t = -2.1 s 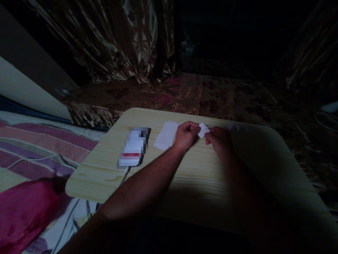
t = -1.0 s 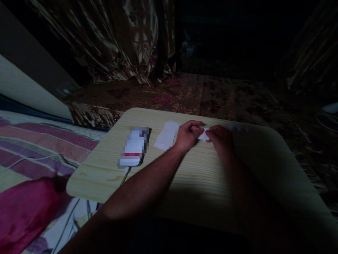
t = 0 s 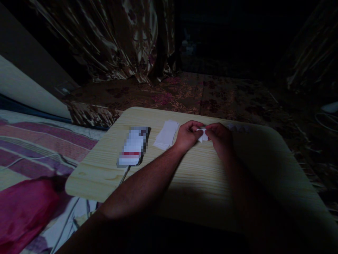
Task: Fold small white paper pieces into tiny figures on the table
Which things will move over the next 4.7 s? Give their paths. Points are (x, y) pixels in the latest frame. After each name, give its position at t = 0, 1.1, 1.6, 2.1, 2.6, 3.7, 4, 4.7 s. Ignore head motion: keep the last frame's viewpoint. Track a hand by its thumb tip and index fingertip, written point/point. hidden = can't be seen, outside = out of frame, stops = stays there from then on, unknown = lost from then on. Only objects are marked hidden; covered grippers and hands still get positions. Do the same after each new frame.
small folded white paper: (203, 135) (200, 127) (201, 127) (201, 127) (199, 128) stops
left hand: (205, 132)/(203, 126) (204, 130)/(198, 124) (205, 132)/(201, 130) (204, 131)/(203, 134) stops
right hand: (207, 131)/(207, 128) (204, 134)/(205, 129) (205, 131)/(206, 132) (206, 131)/(206, 132) (206, 132)/(205, 132) (205, 132)/(202, 133) stops

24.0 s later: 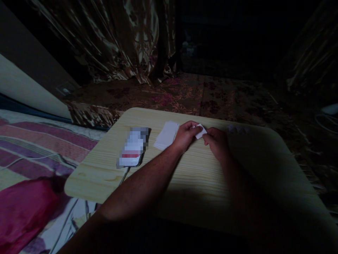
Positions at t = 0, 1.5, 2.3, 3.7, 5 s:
small folded white paper: (201, 131) (200, 140) (202, 143) (203, 145) (203, 147)
left hand: (203, 129)/(200, 129) (203, 134)/(201, 131) (204, 139)/(203, 133) (203, 144)/(204, 134) (205, 146)/(204, 135)

